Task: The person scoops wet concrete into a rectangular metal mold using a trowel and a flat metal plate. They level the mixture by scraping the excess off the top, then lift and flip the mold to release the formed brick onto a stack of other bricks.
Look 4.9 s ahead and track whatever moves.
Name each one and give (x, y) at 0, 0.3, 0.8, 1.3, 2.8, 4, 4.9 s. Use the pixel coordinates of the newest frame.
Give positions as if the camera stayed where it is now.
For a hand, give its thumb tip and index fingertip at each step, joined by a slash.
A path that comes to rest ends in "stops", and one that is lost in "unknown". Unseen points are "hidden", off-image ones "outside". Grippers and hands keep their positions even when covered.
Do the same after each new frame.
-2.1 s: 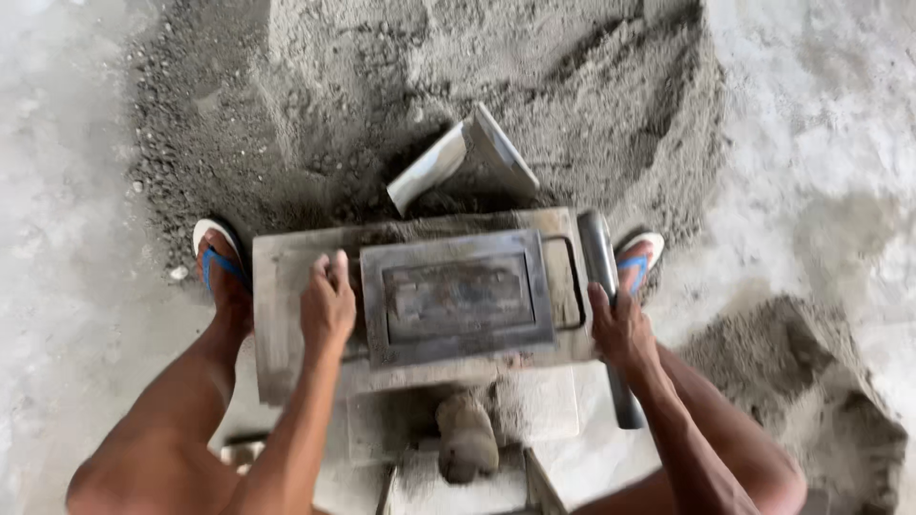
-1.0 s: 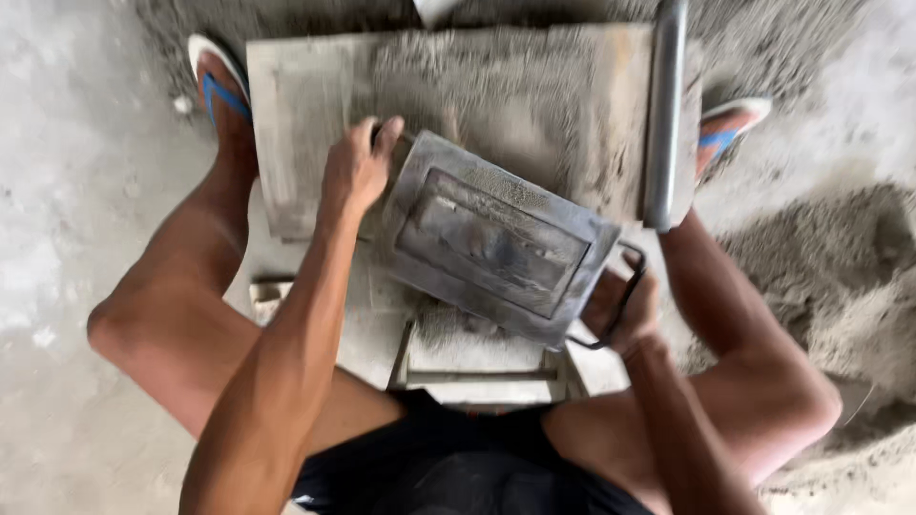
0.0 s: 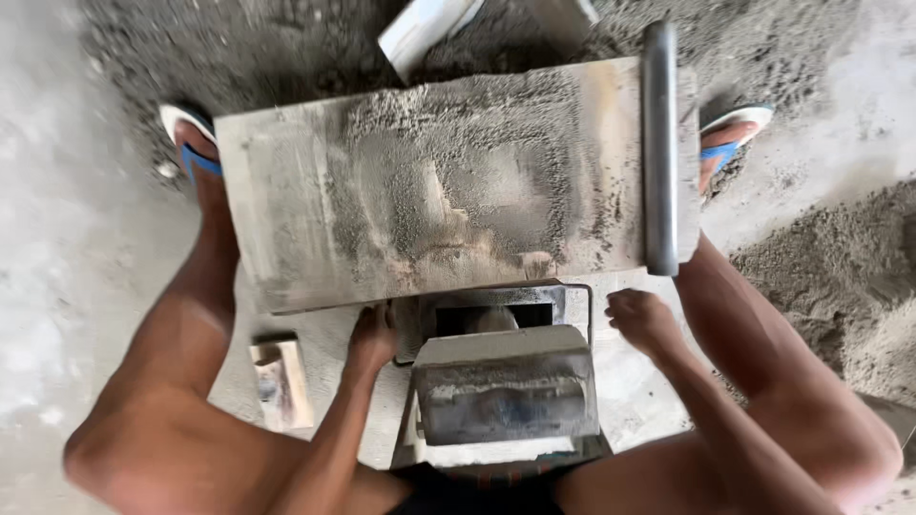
metal mold lid with handle: (504, 405) (521, 390) (519, 395) (299, 210) hidden hidden hidden
gray concrete brick: (501, 351) (501, 351) (501, 351) (501, 351) hidden hidden outside
left hand: (393, 317)/(388, 318) (542, 451)/(502, 394) (564, 473)/(545, 400) (305, 210)/(266, 215) outside unknown
right hand: (614, 307)/(609, 307) (644, 434)/(633, 388) (630, 483)/(631, 417) (300, 184)/(271, 126) unknown

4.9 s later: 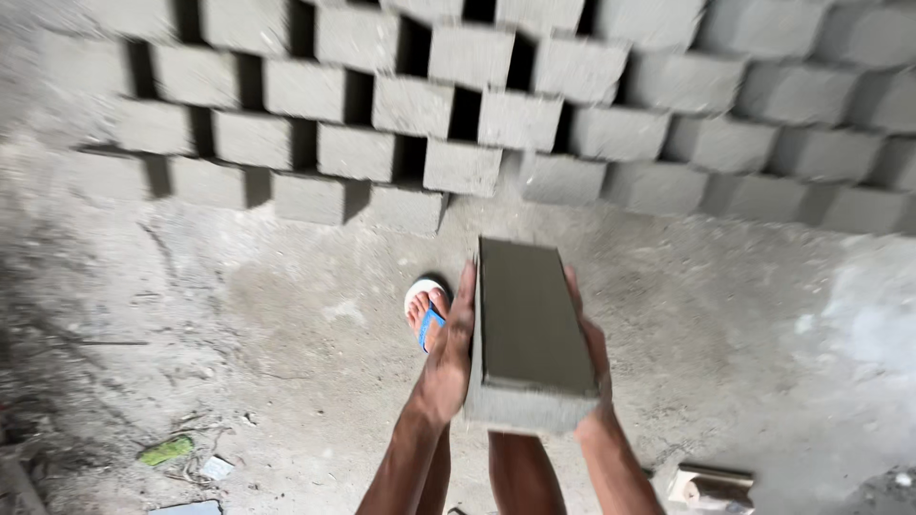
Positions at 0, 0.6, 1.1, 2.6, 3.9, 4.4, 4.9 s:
gray concrete brick: (530, 332) (505, 242) (508, 237) hidden hidden hidden hidden
left hand: (465, 323)/(470, 277) (460, 229)/(466, 214) (460, 208)/(473, 205) outside outside outside outside
right hand: (577, 318)/(564, 281) (548, 231)/(538, 249) (561, 230)/(548, 257) outside outside outside outside

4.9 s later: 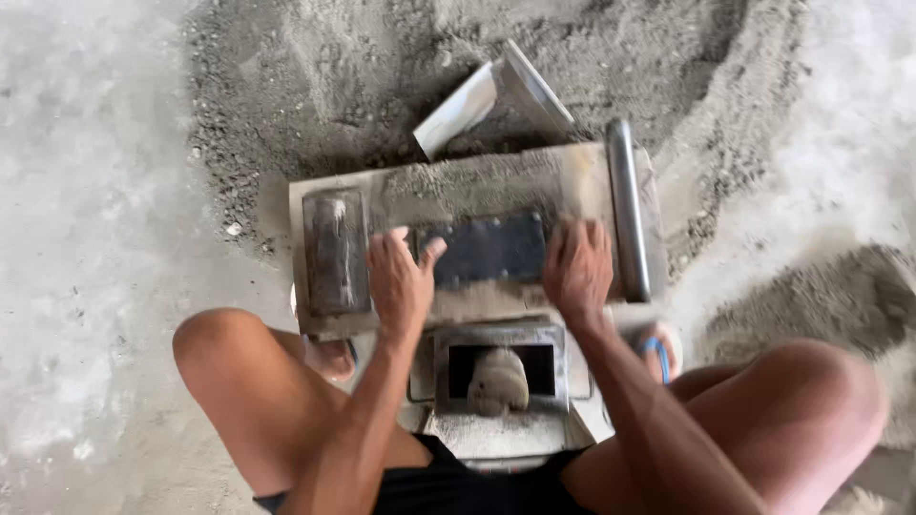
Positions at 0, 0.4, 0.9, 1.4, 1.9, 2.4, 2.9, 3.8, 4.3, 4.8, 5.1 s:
rectangular metal mold with handles: (499, 369) (499, 369) (501, 375) (487, 287) (501, 234) stops
whitish scraper with thick folded edge: (457, 110) (457, 110) (457, 110) (457, 110) (457, 110) (474, 76) (695, 40) (727, 124) outside (754, 174) (733, 135)
flat steel scraper plate: (534, 89) (534, 89) (534, 89) (534, 89) (534, 89) (527, 52) (816, 131) (720, 174) (681, 35) (683, 247) (692, 218)
left hand: (450, 253)/(407, 248) (442, 369)/(460, 338) (411, 361)/(410, 359) (339, 258)/(336, 262) (357, 170)/(347, 171) (465, 90)/(458, 97) (662, 62)/(658, 65) (715, 120)/(699, 132) outside/(631, 0) (727, 160)/(719, 174) (706, 126)/(699, 137)
right hand: (560, 240)/(562, 235) (551, 387)/(539, 365) (583, 365)/(588, 365) (610, 241)/(591, 247) (621, 174)/(617, 179) (538, 72)/(542, 69) (853, 136)/(845, 152) (840, 178)/(843, 188) (686, 29)/(684, 45) (686, 257)/(682, 256) (690, 227)/(689, 230)

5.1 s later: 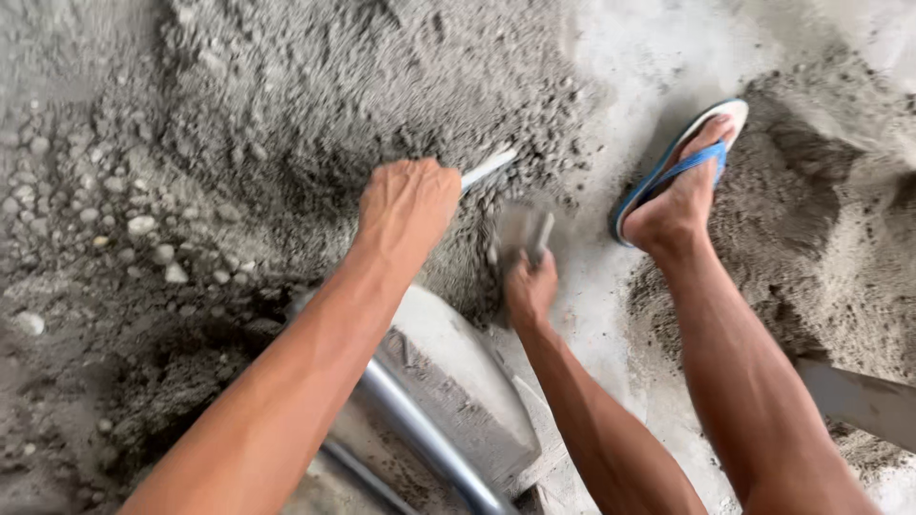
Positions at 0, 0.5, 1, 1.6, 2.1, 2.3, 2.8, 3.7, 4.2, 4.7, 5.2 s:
whitish scraper with thick folded edge: (472, 176) (226, 142) (469, 61) (330, 24) (333, 53) (465, 102) (219, 98) (447, 136) (394, 123) (98, 110) (487, 144)
flat steel scraper plate: (521, 240) (430, 147) (589, 175) (424, 38) (506, 132) (567, 225) (343, 100) (534, 255) (482, 191) (307, 135) (591, 288)
left hand: (429, 192)/(429, 221) (199, 190)/(212, 204) (435, 110)/(429, 120) (322, 93)/(319, 87) (306, 106)/(318, 119) (436, 138)/(433, 153) (231, 163)/(233, 162) (404, 167)/(406, 202) (358, 154)/(366, 186) (94, 191)/(113, 187) (442, 177)/(441, 199)
right hand: (525, 261)/(528, 256) (421, 173)/(421, 172) (614, 176)/(614, 180) (428, 94)/(423, 67) (527, 129)/(531, 126) (665, 84)/(679, 94) (346, 132)/(345, 125) (548, 261)/(549, 266) (476, 214)/(490, 208) (292, 151)/(308, 142) (764, 126)/(709, 126)

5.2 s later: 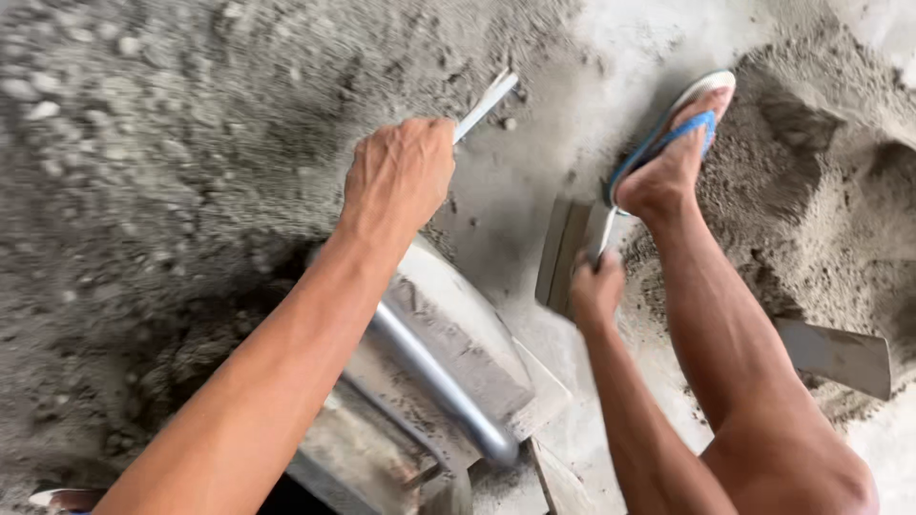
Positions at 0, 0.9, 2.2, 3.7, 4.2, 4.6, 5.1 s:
whitish scraper with thick folded edge: (475, 114) outside outside (48, 360) (15, 357) outside outside
flat steel scraper plate: (575, 255) (389, 72) (251, 34) (148, 231) (195, 215) outside outside
left hand: (434, 147)/(432, 168) (291, 62)/(293, 66) (118, 59)/(130, 66) (66, 395)/(86, 406) (46, 384)/(85, 395) outside outside
right hand: (733, 96)/(688, 99) (387, 94)/(380, 103) (267, 56)/(279, 80) (166, 252)/(212, 267) (196, 249)/(245, 237) outside/(72, 411) outside

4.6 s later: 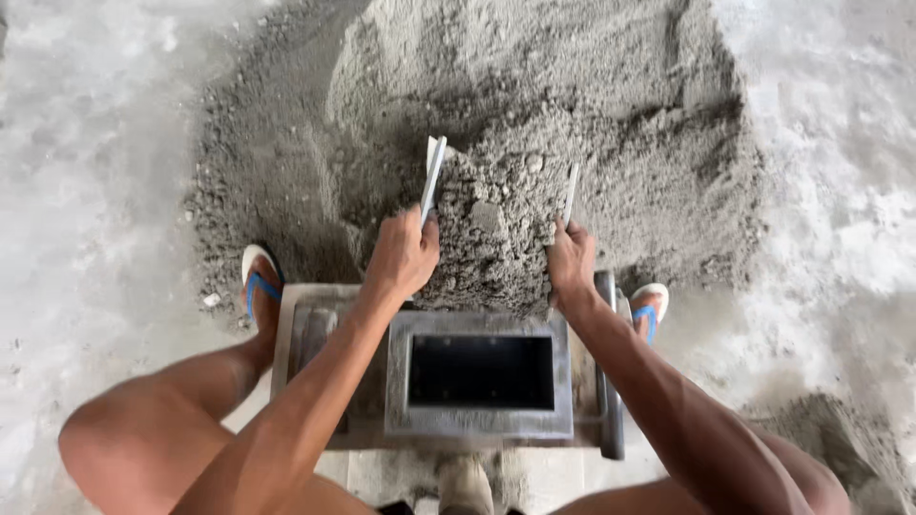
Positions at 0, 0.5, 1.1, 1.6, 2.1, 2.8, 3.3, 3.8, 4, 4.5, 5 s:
whitish scraper with thick folded edge: (431, 186) (444, 251) (481, 334) (402, 224) (381, 237) (433, 323) (464, 339) (348, 274) (351, 292) (389, 226) (358, 286)
flat steel scraper plate: (568, 207) (575, 244) (521, 463) (518, 270) (477, 273) (499, 378) (514, 502) (559, 285) (554, 282) (479, 274) (486, 282)
left hand: (432, 222)/(429, 251) (429, 293)/(428, 279) (439, 339)/(457, 333) (393, 253)/(390, 239) (376, 270)/(368, 263) (419, 386)/(414, 358) (431, 360)/(463, 339) (338, 315)/(337, 295) (348, 318)/(337, 337) (359, 254)/(366, 257) (360, 321)/(347, 341)
right hand: (558, 228)/(548, 240) (585, 297)/(571, 308) (558, 461)/(537, 459) (527, 270)/(528, 267) (482, 272)/(473, 266) (538, 387)/(501, 385) (562, 504)/(533, 494) (595, 306)/(593, 302) (574, 294)/(576, 296) (496, 271)/(486, 264) (494, 283)/(490, 285)

